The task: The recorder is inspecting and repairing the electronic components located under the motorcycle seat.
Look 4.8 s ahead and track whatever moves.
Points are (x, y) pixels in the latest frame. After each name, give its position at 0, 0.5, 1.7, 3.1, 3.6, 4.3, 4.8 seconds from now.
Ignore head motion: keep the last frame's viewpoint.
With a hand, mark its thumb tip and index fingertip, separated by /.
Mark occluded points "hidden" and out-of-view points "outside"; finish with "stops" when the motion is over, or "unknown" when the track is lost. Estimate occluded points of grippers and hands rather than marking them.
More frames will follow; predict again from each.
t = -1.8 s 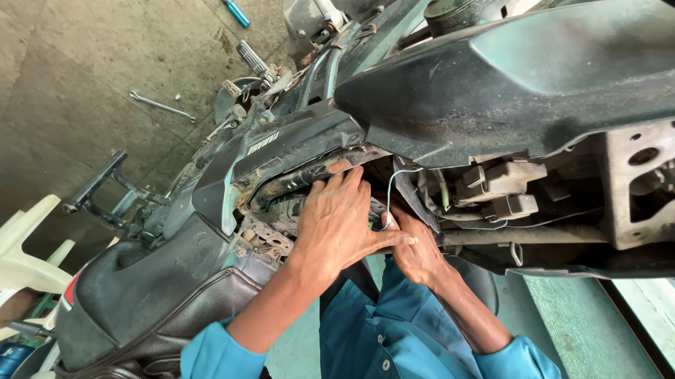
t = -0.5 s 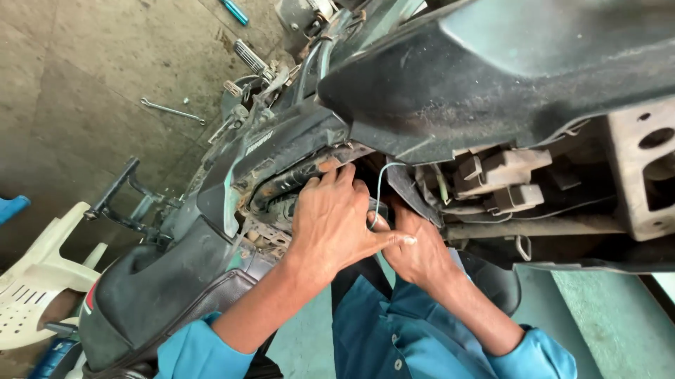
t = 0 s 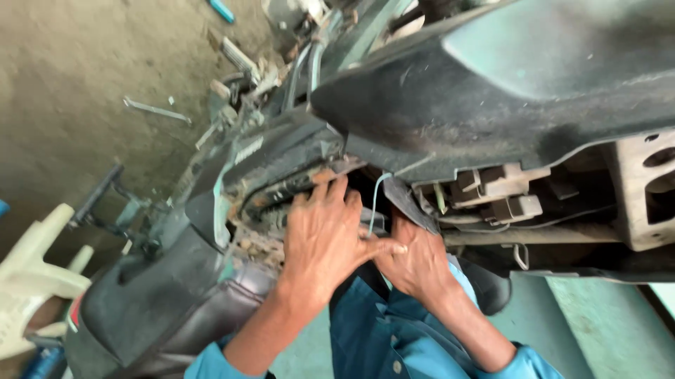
black ribbed plastic cover: (277, 220) (279, 224) (285, 226) (337, 209) (323, 209) (330, 199) (312, 223)
green circuit board with wires: hidden hidden hidden (365, 242) (340, 240) (352, 230) (331, 216)
left hand: (398, 250)/(345, 206) (392, 257)/(343, 207) (396, 243)/(341, 205) (294, 253)/(284, 204) (293, 253)/(288, 204) (295, 244)/(288, 202) (292, 261)/(271, 243)
right hand: (369, 234)/(390, 195) (364, 243)/(397, 199) (386, 245)/(369, 203) (410, 199)/(398, 192) (383, 215)/(388, 190) (384, 218)/(395, 191) (367, 207)/(378, 183)

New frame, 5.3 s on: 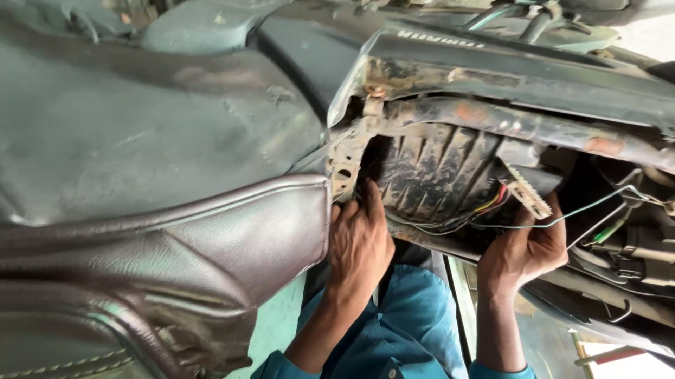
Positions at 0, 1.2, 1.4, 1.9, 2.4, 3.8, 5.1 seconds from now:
black ribbed plastic cover: (443, 174) (450, 169) (450, 170) (452, 170) (452, 172) (455, 193) (477, 189)
left hand: (377, 225)/(366, 180) (383, 201)/(371, 166) (377, 202)/(370, 161) (372, 202)/(374, 165) (379, 201)/(376, 170) (404, 228)/(391, 198) (488, 158)/(508, 124)
right hand: (531, 203)/(548, 187) (502, 234)/(515, 226) (494, 230)/(516, 223) (491, 224)/(519, 226) (488, 231)/(515, 231) (498, 248)/(522, 243) outside

